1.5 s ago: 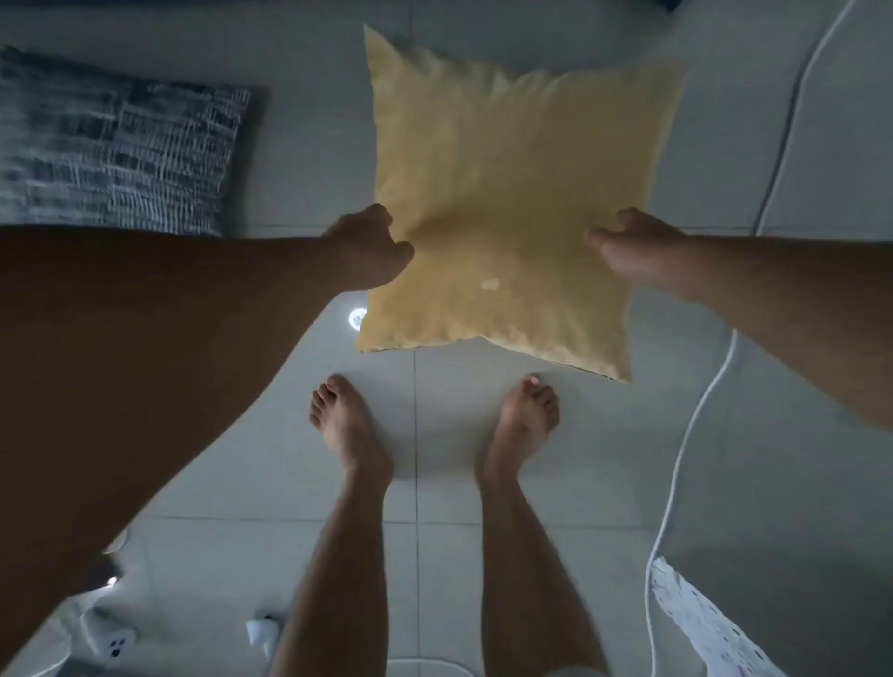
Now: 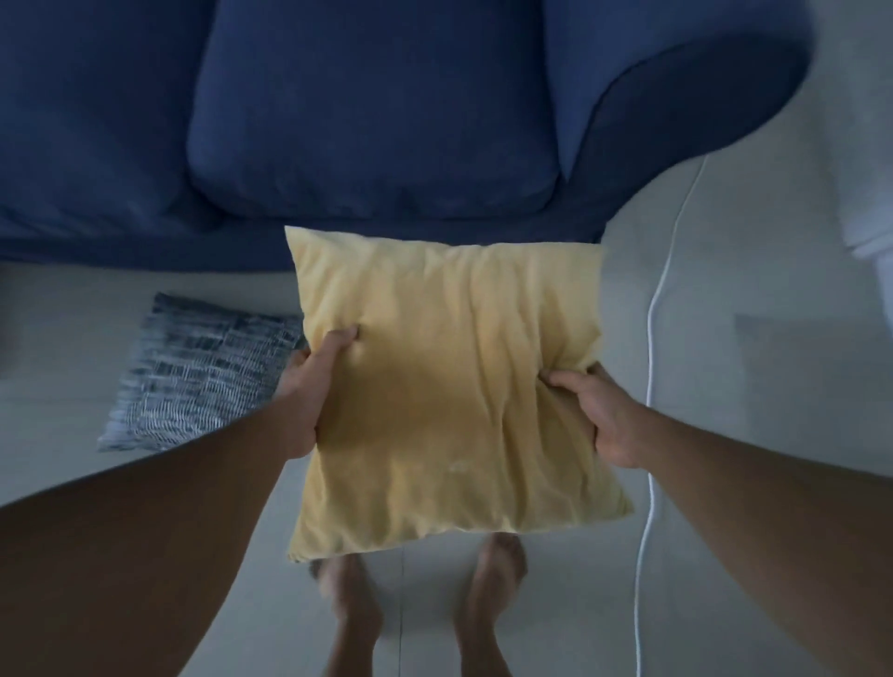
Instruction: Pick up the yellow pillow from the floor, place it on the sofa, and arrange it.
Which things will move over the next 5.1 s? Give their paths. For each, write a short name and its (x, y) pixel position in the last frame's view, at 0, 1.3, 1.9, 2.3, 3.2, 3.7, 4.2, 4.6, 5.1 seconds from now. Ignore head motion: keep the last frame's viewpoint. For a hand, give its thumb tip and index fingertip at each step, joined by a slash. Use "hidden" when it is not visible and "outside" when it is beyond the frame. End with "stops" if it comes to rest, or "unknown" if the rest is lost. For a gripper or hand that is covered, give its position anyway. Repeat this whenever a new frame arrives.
yellow pillow: (453, 391) hidden hidden outside outside outside outside outside outside

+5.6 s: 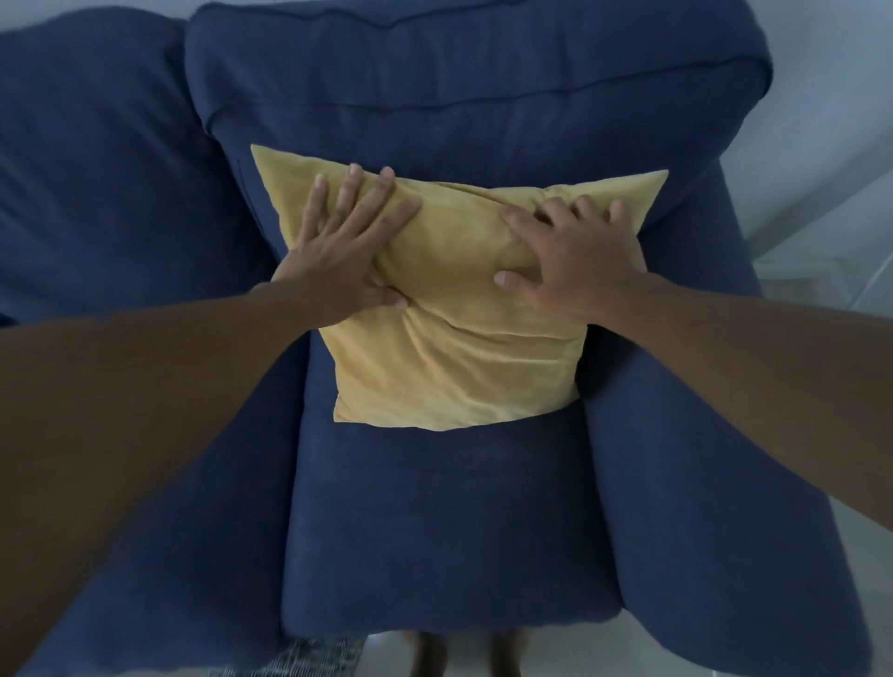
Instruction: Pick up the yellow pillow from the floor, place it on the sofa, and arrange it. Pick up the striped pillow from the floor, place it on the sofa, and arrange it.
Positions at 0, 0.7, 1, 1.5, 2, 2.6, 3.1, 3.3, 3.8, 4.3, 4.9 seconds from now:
left hand: (407, 299)/(410, 191) (281, 228)/(312, 227) (282, 224)/(312, 233) (290, 181)/(269, 184) (252, 199)/(242, 189) (377, 221)/(334, 184) (270, 394)/(252, 355) (254, 507)/(251, 475) outside outside outside
right hand: (498, 271)/(509, 204) (568, 254)/(599, 241) (571, 263)/(602, 245) (607, 197)/(615, 181) (604, 195)/(608, 184) (566, 226)/(571, 179) (534, 279)/(527, 224) (417, 374)/(406, 315) (143, 641)/(159, 603) outside outside

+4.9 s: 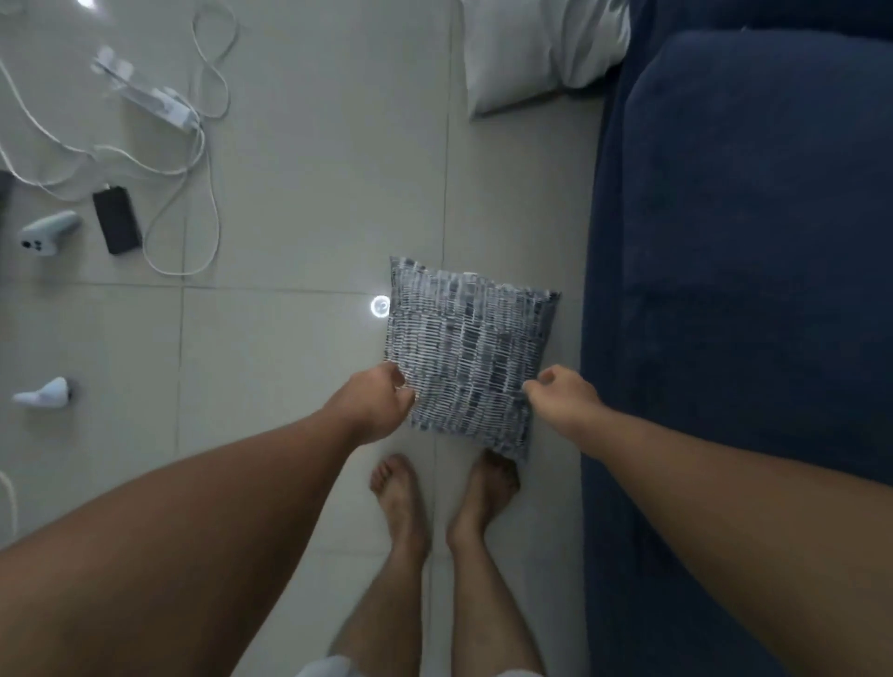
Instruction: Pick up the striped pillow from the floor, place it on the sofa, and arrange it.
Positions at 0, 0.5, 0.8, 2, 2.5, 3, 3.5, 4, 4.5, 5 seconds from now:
black and white striped pillow: (465, 356) (465, 356) (463, 348) (463, 286) (652, 73) outside outside outside outside outside
left hand: (412, 388)/(399, 384) (410, 364)/(403, 379) (420, 325)/(406, 336) (326, 116)/(365, 186) unknown
right hand: (530, 378)/(537, 382) (516, 357)/(529, 369) (505, 332)/(523, 351) (571, 177)/(587, 198) unknown

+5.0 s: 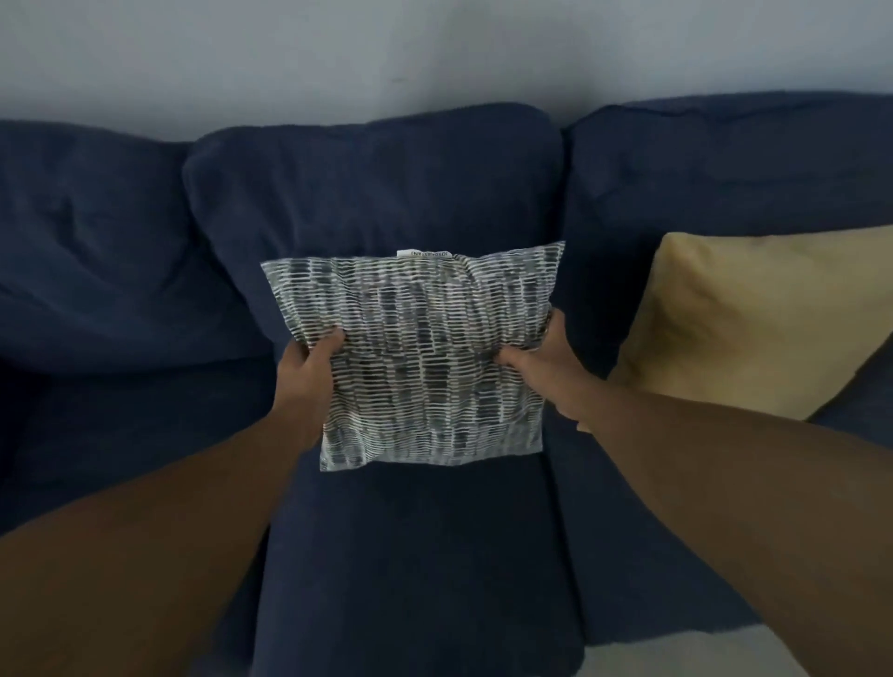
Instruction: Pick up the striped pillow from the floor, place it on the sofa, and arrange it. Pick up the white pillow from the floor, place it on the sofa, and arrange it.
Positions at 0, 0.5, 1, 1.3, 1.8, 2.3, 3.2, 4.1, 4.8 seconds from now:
black and white striped pillow: (426, 360) (421, 346) (418, 345) (416, 346) (421, 338) (410, 337) stops
left hand: (338, 328)/(332, 334) (344, 332)/(333, 332) (298, 260)/(300, 271) (292, 268)/(277, 266) (377, 320)/(382, 269) (335, 422)/(316, 374) outside outside outside
right hand: (497, 358)/(531, 310) (487, 350)/(513, 312) (508, 272)/(513, 278) (514, 271)/(519, 282) (468, 300)/(472, 271) (502, 388)/(510, 377) outside outside outside

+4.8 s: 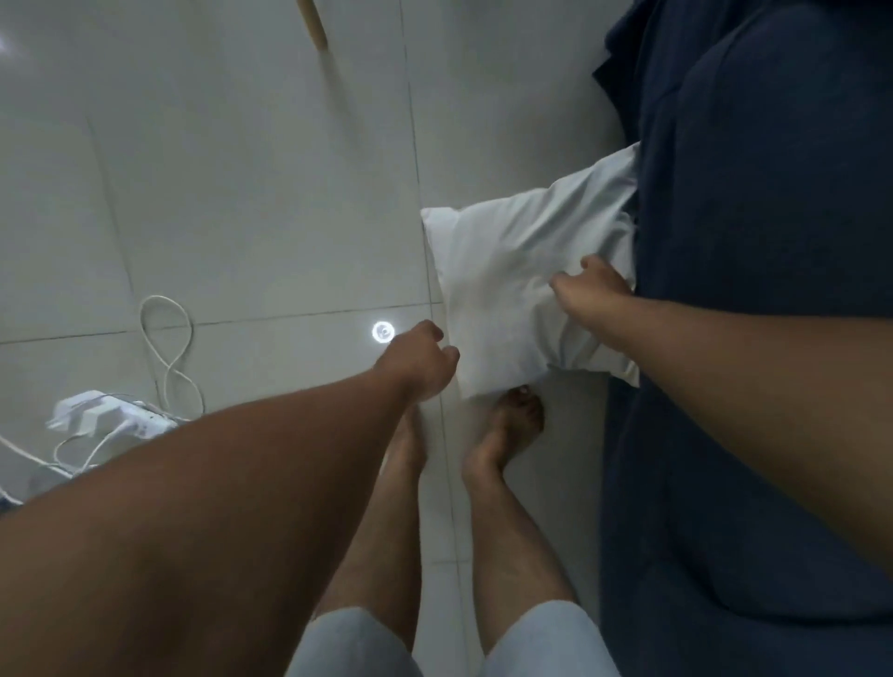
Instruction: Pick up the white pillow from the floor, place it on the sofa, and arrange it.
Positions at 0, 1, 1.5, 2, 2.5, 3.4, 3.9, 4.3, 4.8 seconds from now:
white pillow: (537, 286) (483, 310) (470, 228) (613, 37) hidden hidden hidden hidden outside
left hand: (451, 347)/(434, 335) (414, 268)/(403, 290) (352, 115)/(355, 161) outside unknown
right hand: (560, 273)/(585, 262) (531, 294)/(558, 307) (544, 159)/(566, 196) outside unknown

